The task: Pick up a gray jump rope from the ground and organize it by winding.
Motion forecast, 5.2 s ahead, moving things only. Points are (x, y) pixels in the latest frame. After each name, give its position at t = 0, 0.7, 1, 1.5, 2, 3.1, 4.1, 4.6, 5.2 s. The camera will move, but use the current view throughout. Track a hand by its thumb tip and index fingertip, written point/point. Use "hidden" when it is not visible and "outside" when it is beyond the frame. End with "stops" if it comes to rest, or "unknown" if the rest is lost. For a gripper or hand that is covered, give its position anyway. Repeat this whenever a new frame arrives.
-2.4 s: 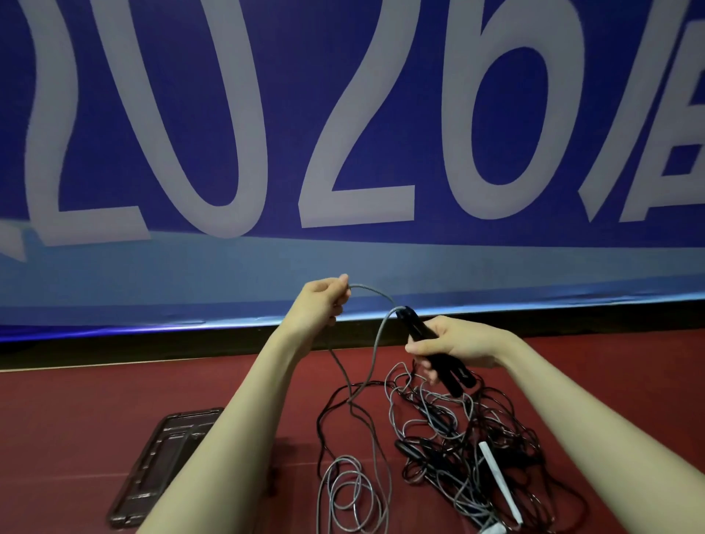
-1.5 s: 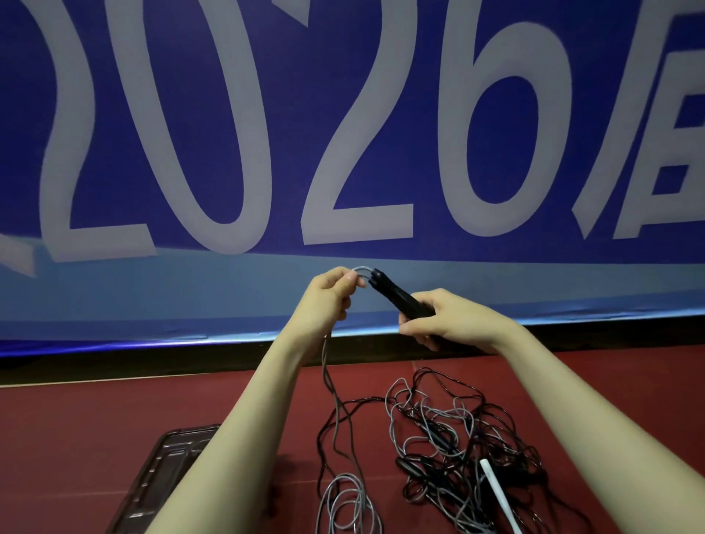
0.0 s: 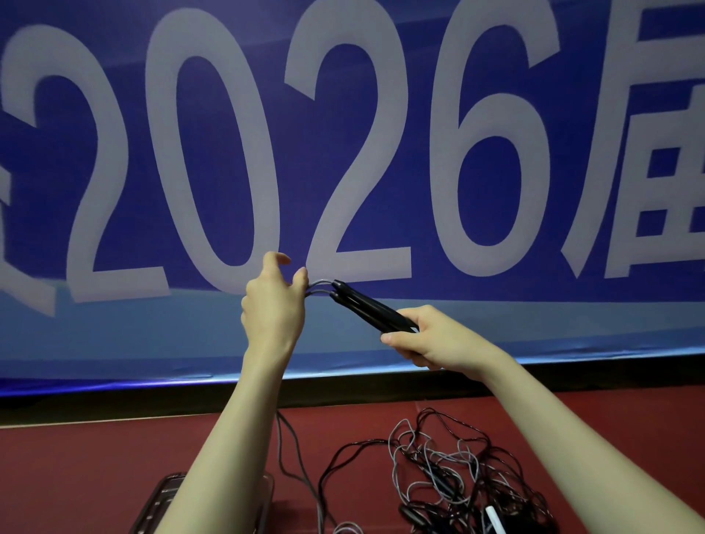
gray jump rope with black handles: (377, 313) (384, 298) (433, 260) (473, 262) (466, 275) (387, 323) (380, 308) (358, 303) (393, 287)
left hand: (299, 263)/(284, 256) (325, 259)/(336, 282) (347, 270)/(358, 296) (401, 314)/(398, 348) (372, 321)/(353, 329) (366, 294)/(357, 315) (360, 276)/(337, 305) (356, 316)/(351, 320) (414, 344)/(403, 354)
right hand: (382, 336)/(399, 343) (389, 325)/(405, 331) (419, 279)/(419, 288) (452, 263)/(449, 273) (435, 283)/(442, 285) (399, 311)/(393, 311) (411, 306)/(419, 317) (398, 296)/(393, 303) (422, 291)/(432, 304)

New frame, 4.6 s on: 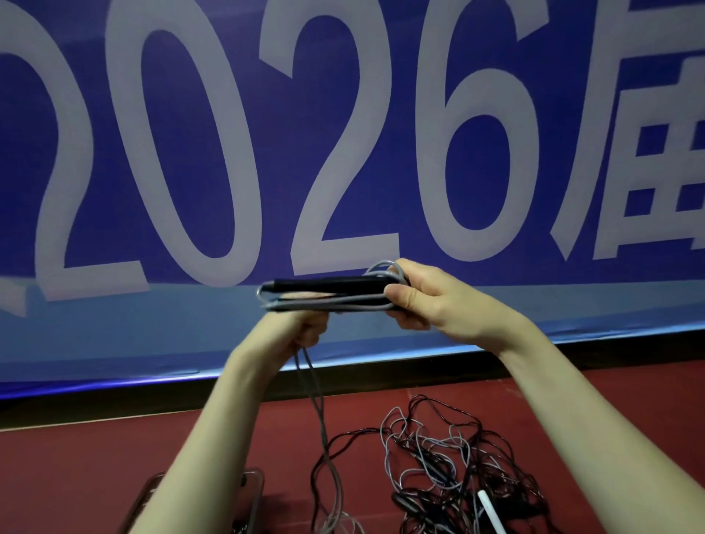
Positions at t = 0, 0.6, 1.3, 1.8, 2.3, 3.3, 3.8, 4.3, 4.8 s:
gray jump rope with black handles: (339, 293) (377, 275) (352, 344) (350, 356) (347, 333) (433, 248) (396, 283) (368, 354) (350, 346)
left hand: (338, 307)/(332, 311) (400, 335)/(389, 345) (373, 323)/(360, 320) (375, 324)/(370, 330) (374, 301)/(369, 319) (399, 295)/(398, 315) (388, 280)/(382, 295) (370, 302)/(372, 317) (370, 309)/(369, 326)
right hand: (382, 284)/(377, 292) (407, 278)/(419, 291) (379, 333)/(380, 335) (385, 339)/(388, 344) (393, 320)/(390, 325) (458, 265)/(445, 272) (422, 284)/(422, 283) (399, 336)/(407, 342) (388, 329)/(384, 336)

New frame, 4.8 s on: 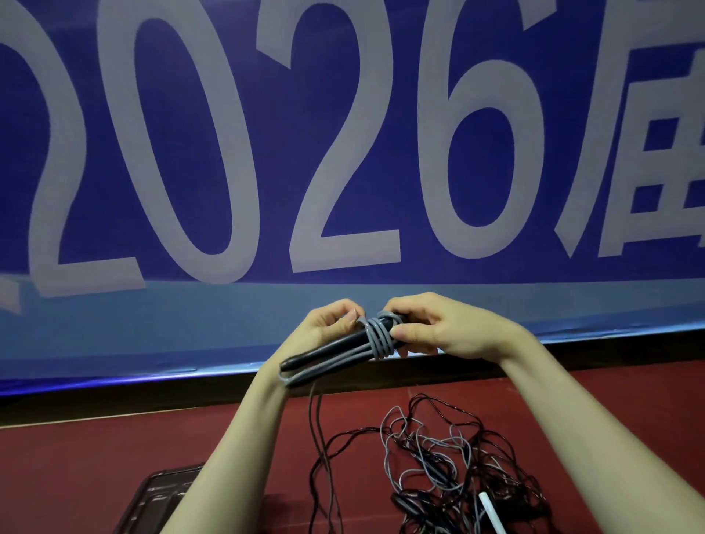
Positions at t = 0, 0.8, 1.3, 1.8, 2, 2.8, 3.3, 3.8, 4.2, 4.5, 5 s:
gray jump rope with black handles: (348, 348) (394, 277) (398, 296) (400, 296) (395, 300) (393, 365) (370, 338) (356, 302) (362, 292) (379, 252) (411, 239)
left hand: (369, 310)/(368, 327) (398, 311)/(392, 306) (387, 321)/(380, 324) (386, 315)/(381, 320) (388, 314)/(385, 320) (396, 365)/(391, 342) (394, 305)/(366, 334) (367, 263)/(371, 292) (367, 272)/(368, 285) (385, 289)/(392, 305) (382, 279)/(395, 295)
right hand: (388, 331)/(384, 338) (428, 278)/(421, 285) (430, 292)/(424, 299) (434, 302)/(427, 307) (428, 297)/(421, 304) (411, 339)/(421, 350) (407, 306)/(408, 323) (399, 283)/(395, 300) (404, 273)/(396, 288) (422, 247)/(415, 262) (454, 239)/(434, 254)

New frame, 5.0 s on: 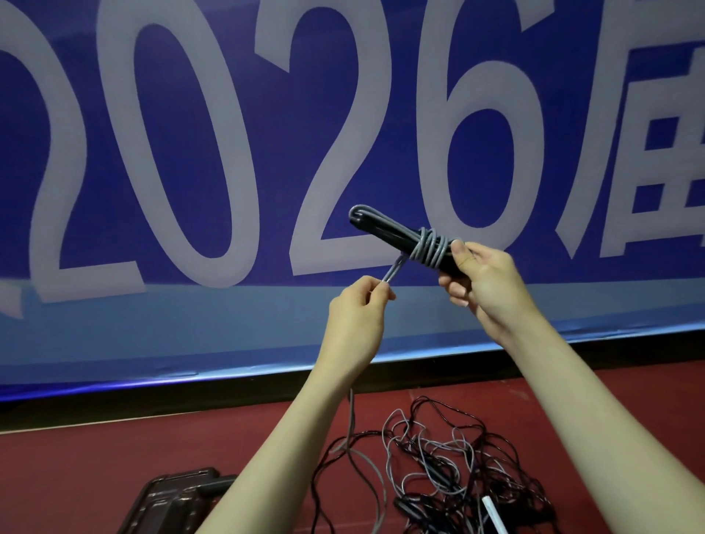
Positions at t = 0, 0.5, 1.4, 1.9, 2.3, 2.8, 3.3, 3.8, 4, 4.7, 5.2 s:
gray jump rope with black handles: (410, 241) (394, 267) (397, 326) (386, 311) (366, 282) (373, 264) (392, 253) (385, 277) (379, 277) (387, 293) (394, 287)
left hand: (381, 281)/(394, 298) (389, 285)/(379, 299) (410, 322)/(377, 326) (378, 276)/(384, 314) (353, 252)/(361, 273) (362, 288)/(374, 292) (369, 284)/(377, 295) (361, 305)/(364, 302) (351, 292)/(354, 290) (368, 291)/(363, 289) (375, 273)/(373, 278)
right hand: (454, 240)/(434, 256) (430, 257)/(428, 266) (432, 293)/(431, 309) (431, 270)/(426, 291) (413, 258)/(402, 273) (415, 251)/(403, 263) (435, 247)/(423, 263) (415, 262)/(419, 273) (411, 262)/(414, 274) (419, 272)/(417, 288) (431, 260)/(426, 278)

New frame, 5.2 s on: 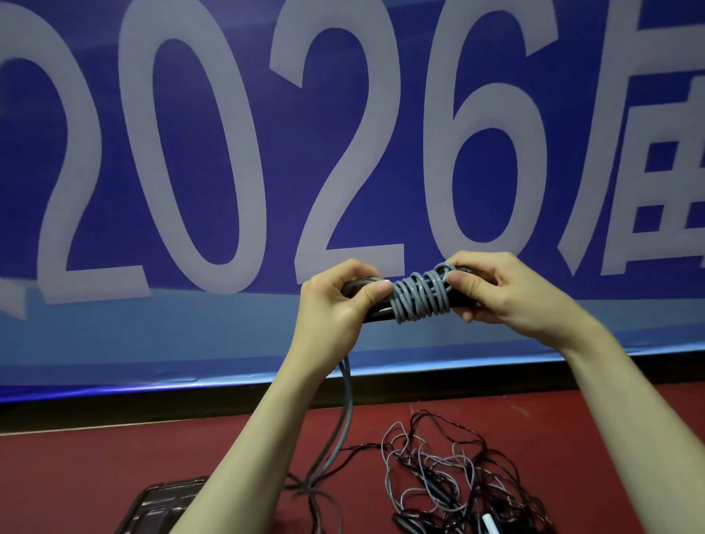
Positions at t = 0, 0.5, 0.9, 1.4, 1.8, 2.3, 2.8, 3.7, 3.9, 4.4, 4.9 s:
gray jump rope with black handles: (404, 298) (407, 287) (406, 296) (396, 296) (391, 298) (397, 301) (392, 314) (383, 341) (394, 354) (411, 315) (436, 290)
left hand: (386, 284)/(385, 289) (389, 270)/(388, 275) (387, 276)/(383, 283) (382, 277)/(376, 281) (377, 277)/(368, 279) (386, 279)/(374, 285) (377, 297)/(367, 298) (372, 316)/(368, 326) (381, 341)/(376, 348) (386, 325)/(396, 332) (409, 318)/(401, 319)
right hand: (441, 274)/(436, 291) (442, 267)/(438, 274) (416, 322)/(402, 252) (407, 313)/(404, 279) (396, 328)/(385, 266) (403, 310)/(407, 285) (421, 266)/(406, 312) (405, 280)/(403, 327) (401, 287)/(409, 335) (420, 281)/(421, 313) (480, 271)/(460, 294)

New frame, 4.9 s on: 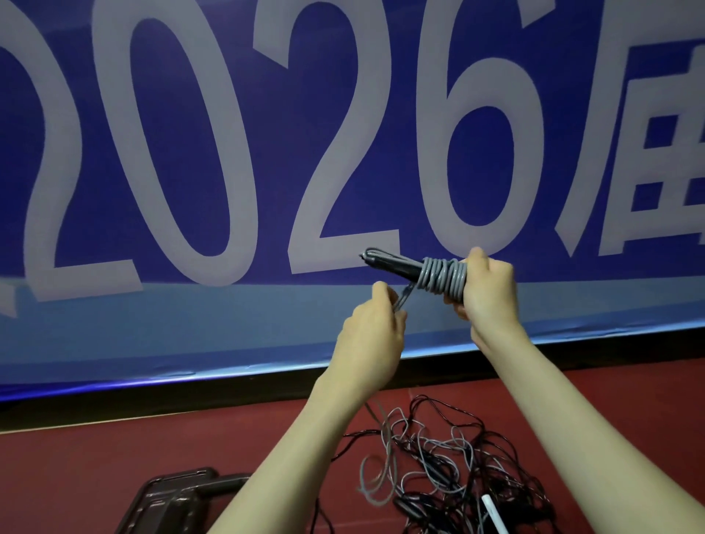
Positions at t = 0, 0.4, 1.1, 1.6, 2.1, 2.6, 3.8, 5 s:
gray jump rope with black handles: (430, 274) (416, 295) (431, 330) (425, 323) (409, 286) (418, 277) (431, 281) (426, 258)
left hand: (402, 304)/(395, 306) (396, 303)/(381, 304) (424, 343)/(402, 331) (409, 305)/(405, 337) (381, 287)/(395, 291) (393, 295)/(403, 303) (407, 275)/(393, 275) (394, 262)/(405, 238)
right hand: (475, 253)/(454, 278) (444, 263)/(449, 285) (426, 278)/(461, 306) (429, 260)/(438, 307) (442, 244)/(432, 278) (460, 249)/(444, 273) (473, 232)/(470, 274) (480, 222)/(460, 254)

